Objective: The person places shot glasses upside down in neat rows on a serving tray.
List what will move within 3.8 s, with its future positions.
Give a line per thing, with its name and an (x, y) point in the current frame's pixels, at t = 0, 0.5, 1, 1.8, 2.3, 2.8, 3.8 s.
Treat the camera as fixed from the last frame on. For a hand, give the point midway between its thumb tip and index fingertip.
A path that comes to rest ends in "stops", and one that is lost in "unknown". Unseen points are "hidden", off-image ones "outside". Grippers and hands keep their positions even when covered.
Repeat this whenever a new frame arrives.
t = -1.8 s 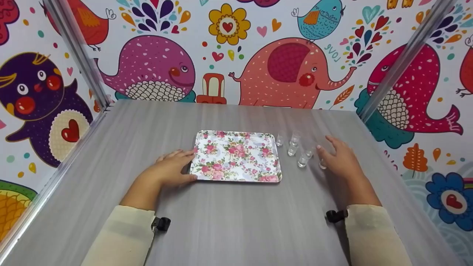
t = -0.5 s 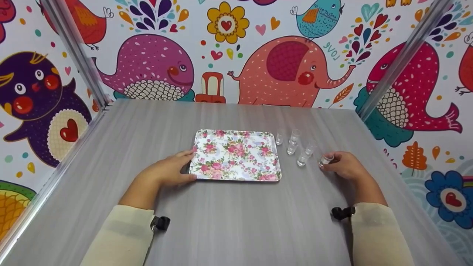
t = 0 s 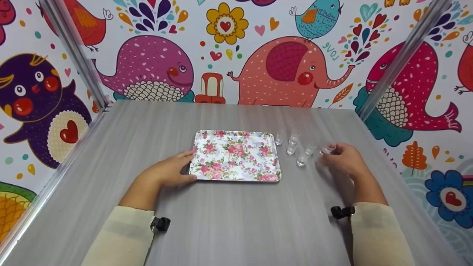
clear shot glass: (326, 151) (306, 139) (268, 135) (238, 136) (219, 136) (216, 145) (210, 161)
right hand: (321, 157) (299, 145) (264, 144) (234, 146) (219, 147) (213, 150) (207, 163)

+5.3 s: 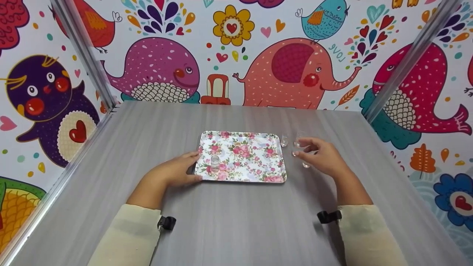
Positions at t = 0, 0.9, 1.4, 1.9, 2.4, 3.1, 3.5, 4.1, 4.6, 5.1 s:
clear shot glass: (307, 164) (307, 164) (308, 160) (308, 160) (307, 157) (291, 150) (274, 147) (248, 146) (238, 146) (234, 145)
right hand: (295, 151) (308, 156) (305, 163) (306, 167) (305, 165) (287, 160) (270, 157) (243, 157) (234, 157) (235, 154)

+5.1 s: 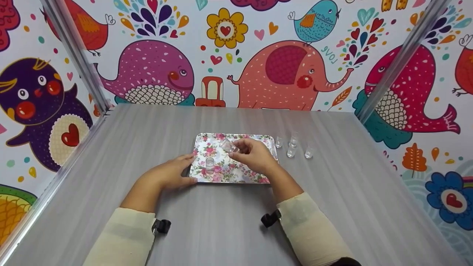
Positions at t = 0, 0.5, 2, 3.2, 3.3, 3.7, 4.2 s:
clear shot glass: (228, 147) (226, 152) (222, 164) stops
right hand: (230, 155) (228, 154) (228, 156) (300, 136) (303, 135) (308, 142) (307, 154)

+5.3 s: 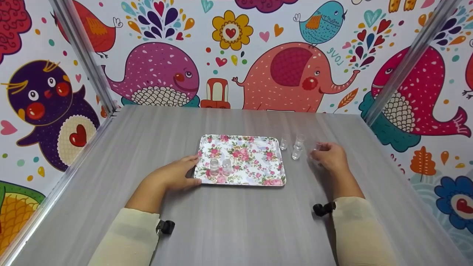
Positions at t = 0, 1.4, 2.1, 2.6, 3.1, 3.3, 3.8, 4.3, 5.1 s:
clear shot glass: (316, 151) (278, 138) (247, 141) (242, 139) (241, 141) (243, 143) (243, 151) (240, 161) (239, 166)
right hand: (313, 153) (274, 146) (243, 150) (241, 147) (244, 147) (243, 147) (240, 152) (236, 162) (237, 158)

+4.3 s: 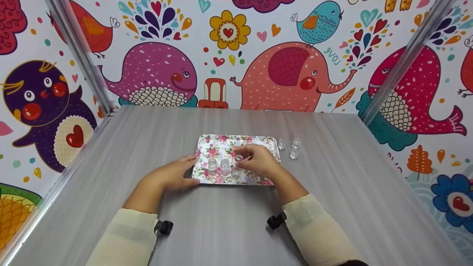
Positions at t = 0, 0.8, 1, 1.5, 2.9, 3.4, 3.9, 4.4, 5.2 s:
right hand: (234, 162) (236, 158) (244, 150) (267, 145) (296, 146) (293, 155) (293, 158) (293, 156) (291, 152)

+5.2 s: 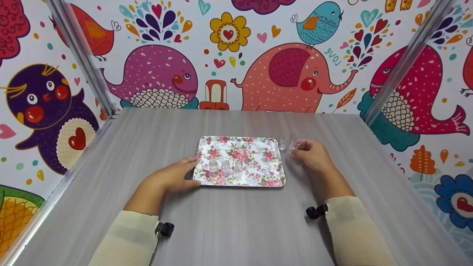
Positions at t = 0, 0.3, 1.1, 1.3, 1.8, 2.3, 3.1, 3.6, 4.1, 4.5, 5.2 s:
clear shot glass: (294, 147) (286, 146) (260, 147) (256, 145) (250, 144) (249, 141) (248, 145) (251, 151) (251, 162) (251, 167) (251, 168)
right hand: (292, 153) (285, 152) (258, 154) (254, 153) (247, 153) (249, 151) (249, 148) (249, 153) (249, 165) (248, 170) (262, 151)

